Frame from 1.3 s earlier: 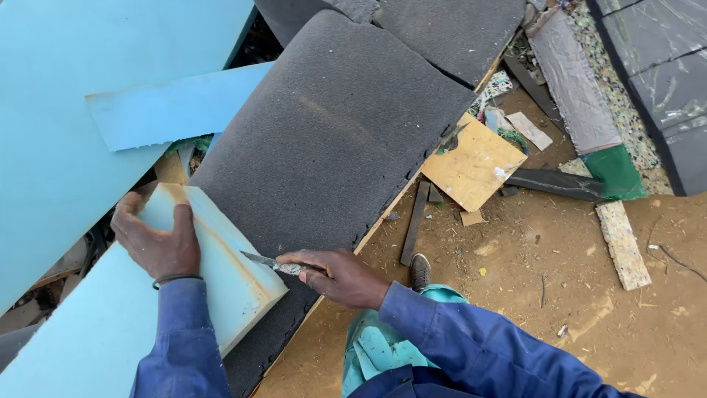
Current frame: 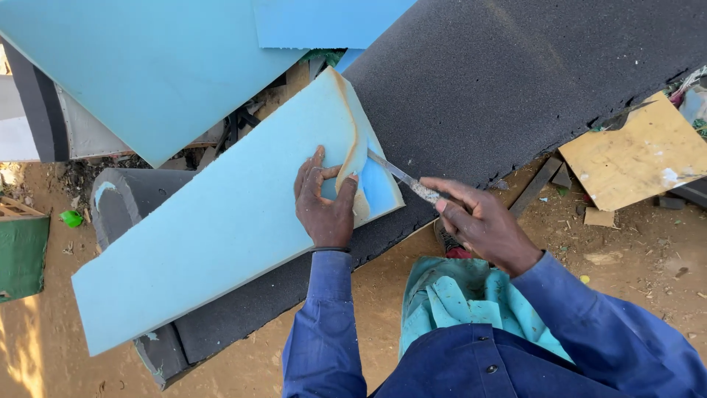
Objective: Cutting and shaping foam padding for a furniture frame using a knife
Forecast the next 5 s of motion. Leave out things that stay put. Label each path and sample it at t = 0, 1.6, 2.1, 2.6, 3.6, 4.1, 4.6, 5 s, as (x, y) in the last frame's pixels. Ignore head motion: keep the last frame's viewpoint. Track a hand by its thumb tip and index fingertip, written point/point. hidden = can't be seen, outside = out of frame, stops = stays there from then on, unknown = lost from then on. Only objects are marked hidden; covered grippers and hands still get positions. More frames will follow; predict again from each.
thick light blue foam slab: (237, 227) (331, 164) (370, 273) outside outside outside outside outside
long knife with wrapped handle: (407, 179) (564, 253) (483, 322) outside hidden hidden hidden outside
left hand: (347, 174)/(340, 168) (364, 228)/(331, 167) unknown
right hand: (441, 205)/(425, 181) (614, 344)/(592, 283) outside/(466, 366) outside outside unknown

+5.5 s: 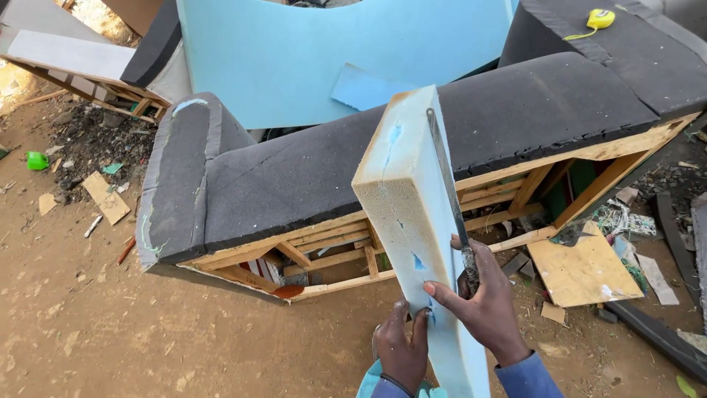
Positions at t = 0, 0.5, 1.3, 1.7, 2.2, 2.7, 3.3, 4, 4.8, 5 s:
thick light blue foam slab: (420, 227) (409, 241) (394, 239) (395, 238) (392, 219) (408, 226) (405, 229) (400, 216) (400, 229) (401, 226)
long knife with wrapped handle: (455, 210) (439, 228) (425, 276) (419, 235) (458, 200) (445, 204) (442, 221) (391, 199) (408, 247) (418, 254)
left hand: (423, 312)/(410, 299) (390, 322)/(384, 304) (394, 323)/(383, 307) (415, 315)/(399, 302) (353, 189)/(345, 178) (380, 168)/(366, 160) (363, 177)/(379, 160) (362, 189)/(379, 162) (369, 179)/(370, 173) (382, 178)/(366, 181)
right hand: (429, 286)/(454, 241) (419, 301)/(434, 273) (408, 292)/(415, 271) (419, 283)/(423, 257) (476, 251)/(467, 232) (477, 244)/(481, 210) (479, 278)/(470, 237) (403, 236)/(399, 213) (425, 288)/(414, 248) (439, 312)/(429, 260)

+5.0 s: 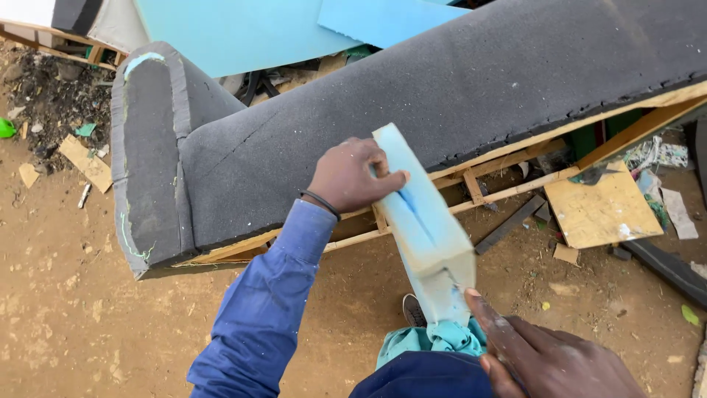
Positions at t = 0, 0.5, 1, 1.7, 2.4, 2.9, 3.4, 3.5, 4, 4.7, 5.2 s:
thick light blue foam slab: (429, 238) (432, 234) (429, 227) (423, 229) (431, 230) (425, 230) stops
long knife with wrapped handle: (455, 282) (447, 260) (431, 231) (444, 262) (469, 285) (450, 263) (436, 243) (428, 232) (438, 250) (429, 238) (431, 250)
left hand: (401, 176)/(380, 179) (385, 199)/(399, 165) (378, 208)/(398, 168) (372, 218)/(402, 168) (401, 202)/(404, 183) (398, 221)/(408, 179) (394, 229)/(417, 176) (391, 230)/(415, 176) (382, 236)/(414, 176) (420, 183)/(369, 193) (416, 185)/(363, 194)
right hand: (485, 359)/(470, 293) (471, 324)/(456, 276) (458, 296)/(446, 261) (484, 343)/(466, 291) (510, 366)/(489, 318) (482, 329)/(466, 284) (480, 317)/(464, 282) (472, 305)/(455, 273) (488, 333)/(469, 291) (472, 307)/(455, 274) (472, 318)/(455, 285)

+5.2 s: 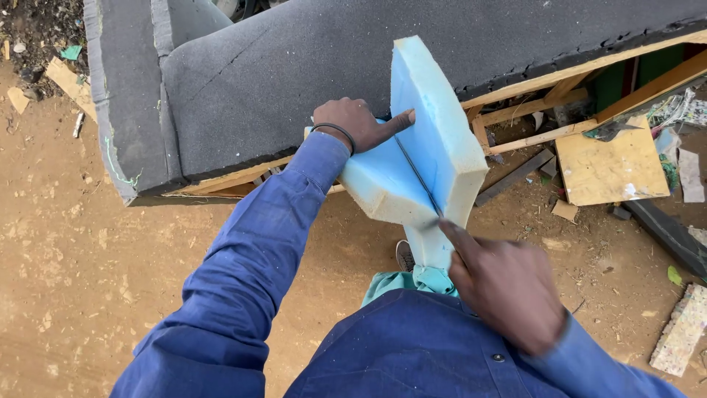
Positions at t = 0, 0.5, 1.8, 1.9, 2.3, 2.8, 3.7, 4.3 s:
thick light blue foam slab: (422, 166) (417, 168) (414, 175) (415, 173) (410, 171) (408, 176) (416, 183) (414, 180)
long knife with wrapped handle: (424, 188) (443, 218) (419, 192) (428, 212) (427, 220) (430, 224) (445, 237) (422, 201)
left hand: (415, 117)/(359, 127) (414, 117)/(361, 141) (387, 169)/(404, 128) (385, 171)/(406, 128) (377, 170)/(405, 131) (371, 177)/(410, 126) (405, 179)/(407, 145) (401, 186)/(410, 144)
right hand: (458, 257)/(446, 225) (482, 287)/(468, 247) (453, 259)/(440, 227) (465, 282)/(451, 242) (455, 288)/(448, 259) (458, 290)/(448, 254) (475, 294)/(458, 256) (446, 262)/(440, 237)

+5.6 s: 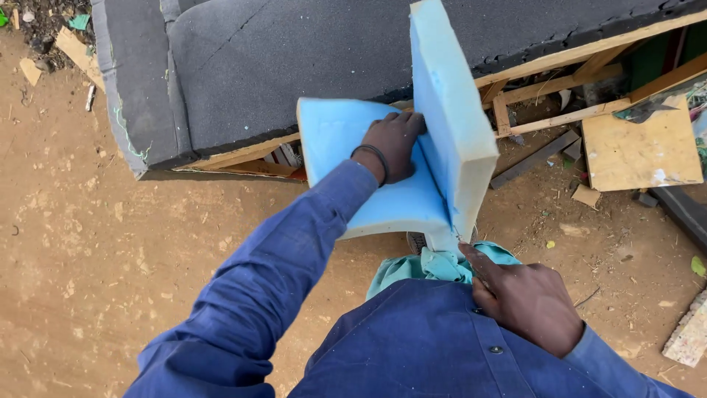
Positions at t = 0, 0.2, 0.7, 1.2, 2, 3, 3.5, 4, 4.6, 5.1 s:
thick light blue foam slab: (425, 166) (437, 163) (437, 164) (442, 163) (440, 163) (430, 169) stops
long knife with wrapped handle: (451, 221) (461, 213) (443, 187) (447, 196) (439, 194) (432, 201) (431, 199) (429, 196) (448, 234) (454, 237)
left hand: (409, 156)/(421, 132) (435, 133)/(421, 136) (440, 129)/(399, 151) (442, 132)/(398, 151) (443, 135)/(396, 158) (420, 128)/(393, 140) (423, 128)/(388, 147) (428, 127)/(382, 149) (428, 128)/(381, 148) (432, 143)/(404, 149)
right hand: (479, 286)/(466, 245) (485, 280)/(476, 243) (467, 242)/(458, 221) (476, 260)/(466, 235) (468, 248)/(453, 216) (455, 251)/(448, 229) (450, 244)/(446, 227) (451, 247)/(446, 227) (473, 281)/(464, 252) (479, 286)/(470, 257)

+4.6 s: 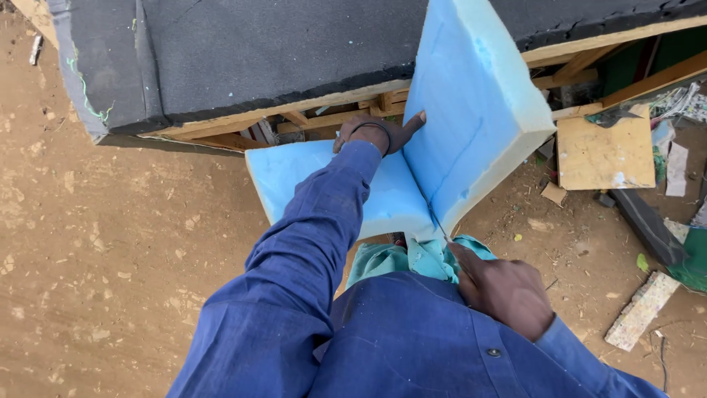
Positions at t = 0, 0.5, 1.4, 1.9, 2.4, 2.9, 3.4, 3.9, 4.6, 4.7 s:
thick light blue foam slab: (420, 155) (418, 157) (416, 160) (415, 163) (411, 172) (415, 172) (413, 178) (410, 177) (407, 182) (405, 181)
long knife with wrapped handle: (436, 221) (443, 224) (419, 194) (422, 203) (423, 214) (445, 237) (424, 208) (419, 211) (417, 220) (426, 238)
left hand: (426, 110)/(372, 128) (424, 128)/(395, 133) (418, 128)/(385, 151) (422, 137)/(373, 144) (423, 127)/(382, 161) (423, 136)/(406, 144) (424, 138)/(389, 151) (418, 131)/(379, 160) (423, 143)/(389, 163) (422, 137)/(387, 168)
right hand: (459, 268)/(451, 240) (464, 274)/(456, 245) (434, 237)/(433, 221) (443, 253)/(438, 234) (446, 257)/(435, 232) (464, 284)/(456, 250) (440, 248)/(435, 227) (434, 250)/(432, 231) (438, 266)/(435, 245) (464, 285)/(441, 255)

